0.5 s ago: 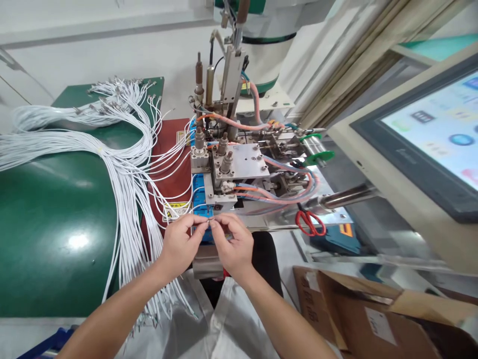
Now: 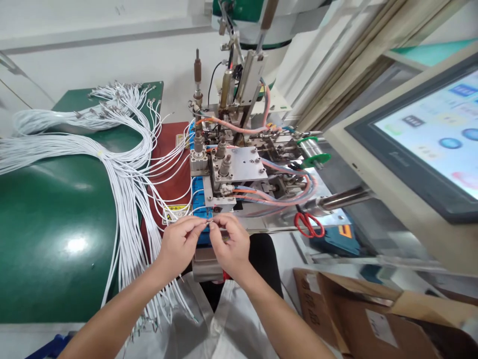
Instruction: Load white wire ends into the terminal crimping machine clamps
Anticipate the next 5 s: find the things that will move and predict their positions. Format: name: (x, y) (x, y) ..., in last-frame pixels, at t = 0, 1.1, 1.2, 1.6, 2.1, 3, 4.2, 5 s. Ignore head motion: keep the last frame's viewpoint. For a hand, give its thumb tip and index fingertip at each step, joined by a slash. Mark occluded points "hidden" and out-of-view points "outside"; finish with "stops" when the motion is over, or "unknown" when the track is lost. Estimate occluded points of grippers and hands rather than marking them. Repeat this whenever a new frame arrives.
white cable: (207, 222) (206, 226) (206, 225) (207, 225) (205, 226) (204, 226) (197, 208) (197, 208)
left hand: (204, 224)/(209, 224) (204, 228)/(207, 230) (204, 227)/(207, 229) (205, 227)/(208, 228) (193, 227)/(202, 229) (193, 228)/(198, 230) (212, 237)/(215, 231) (210, 229)/(216, 232)
right hand: (213, 224)/(209, 225) (213, 226)/(211, 236) (213, 227)/(210, 232) (216, 225)/(213, 229) (221, 226)/(219, 231) (218, 218)/(221, 232) (222, 232)/(218, 235) (220, 229)/(217, 231)

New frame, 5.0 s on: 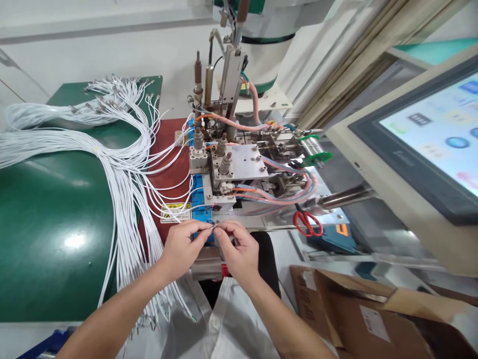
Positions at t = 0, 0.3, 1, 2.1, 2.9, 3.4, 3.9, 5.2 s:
white cable: (211, 228) (211, 227) (208, 226) (209, 228) (207, 227) (210, 228) (204, 226) (196, 207)
left hand: (209, 229)/(215, 231) (208, 229)/(213, 231) (205, 229)/(210, 231) (204, 231)/(209, 231) (204, 228)/(208, 229) (207, 230)/(212, 227) (192, 227)/(199, 229) (182, 283)/(178, 291)
right hand: (219, 228)/(216, 230) (218, 227)/(216, 233) (214, 226)/(212, 231) (214, 228)/(213, 234) (214, 227)/(212, 233) (219, 227)/(218, 233) (219, 225)/(217, 231) (243, 213)/(237, 227)

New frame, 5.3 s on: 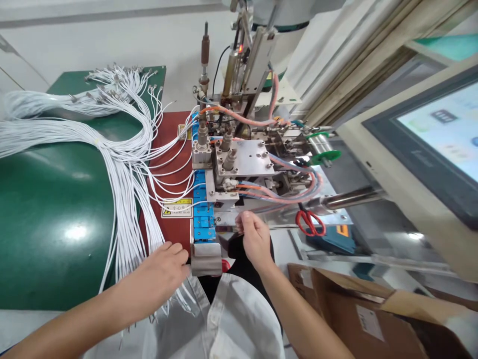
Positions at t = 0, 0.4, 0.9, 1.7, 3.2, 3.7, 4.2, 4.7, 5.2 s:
white cable: hidden (222, 231) (221, 229) (217, 228) (214, 230) (215, 228) (213, 227) (208, 221) (206, 222)
left hand: (184, 272)/(181, 283) (214, 233)/(219, 223) (219, 232)/(225, 232) (216, 229)/(220, 233) (212, 233)/(214, 239) (214, 231)/(215, 218) (213, 229)/(213, 218) (196, 222)/(207, 222) (194, 222)/(204, 224)
right hand: (245, 212)/(238, 227) (237, 227)/(231, 226) (229, 229)/(225, 233) (224, 227)/(220, 231) (221, 226)/(221, 237) (222, 229)/(220, 232) (221, 228)/(220, 232) (221, 223)/(219, 227) (220, 222)/(219, 227)

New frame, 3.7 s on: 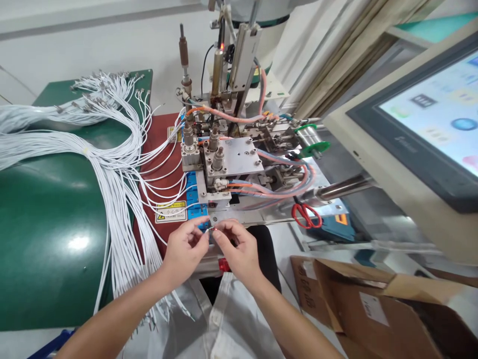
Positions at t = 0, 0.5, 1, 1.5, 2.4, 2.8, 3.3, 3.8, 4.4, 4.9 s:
white cable: (208, 230) (206, 230) (201, 223) (199, 225) (204, 225) (206, 227) (200, 225) (200, 225) (198, 224) (189, 206)
left hand: (208, 234)/(209, 220) (207, 232)/(207, 220) (190, 226)/(201, 225) (188, 226)/(198, 227) (204, 225)/(207, 228) (203, 228)/(201, 224) (190, 224)/(198, 226) (190, 225)/(198, 227) (190, 226)/(195, 225) (183, 285)/(186, 296)
right hand: (215, 231)/(214, 234) (214, 230)/(213, 234) (215, 224)/(213, 229) (214, 223)/(213, 228) (209, 226)/(208, 231) (213, 224)/(211, 231) (214, 224)/(214, 231) (214, 217)/(214, 227) (220, 211)/(222, 226) (237, 215)/(232, 231)

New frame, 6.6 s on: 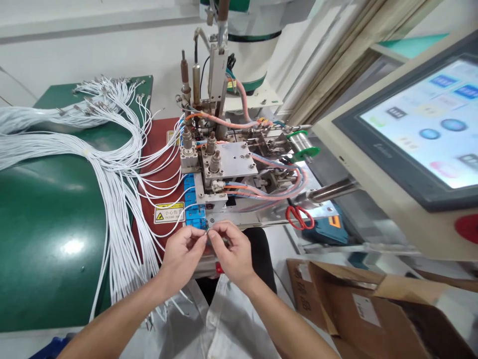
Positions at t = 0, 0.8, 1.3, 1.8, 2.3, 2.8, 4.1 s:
white cable: (205, 232) (203, 234) (204, 232) (198, 225) (196, 225) (188, 207) (188, 207)
left hand: (206, 236)/(207, 239) (204, 236)/(204, 236) (203, 238)/(206, 221) (189, 227)/(195, 228) (189, 228)/(195, 230) (186, 260)/(191, 252) (208, 237)/(214, 237)
right hand: (212, 232)/(210, 237) (209, 234)/(208, 242) (212, 229)/(213, 237) (210, 223)/(211, 229) (210, 216)/(214, 231) (231, 212)/(227, 226) (217, 233)/(214, 236)

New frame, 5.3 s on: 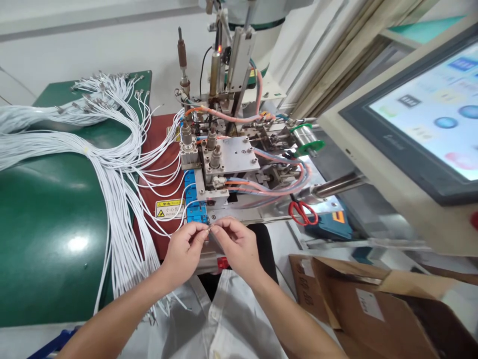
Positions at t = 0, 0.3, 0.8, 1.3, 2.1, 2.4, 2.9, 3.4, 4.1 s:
white cable: (208, 229) (208, 229) (208, 234) (206, 227) (199, 221) (198, 222) (198, 221) (190, 204) (190, 204)
left hand: (205, 231)/(210, 233) (206, 231)/(210, 233) (206, 238)/(210, 242) (203, 232)/(207, 233) (189, 225)/(196, 226) (190, 224)/(194, 225) (189, 225)/(194, 226) (182, 260)/(184, 262) (176, 271)/(176, 278)
right hand: (214, 226)/(212, 232) (214, 228)/(213, 233) (214, 233)/(214, 240) (212, 225)/(211, 228) (213, 221)/(210, 225) (214, 219)/(213, 226) (211, 213)/(215, 228) (234, 208)/(229, 220) (239, 220)/(233, 233)

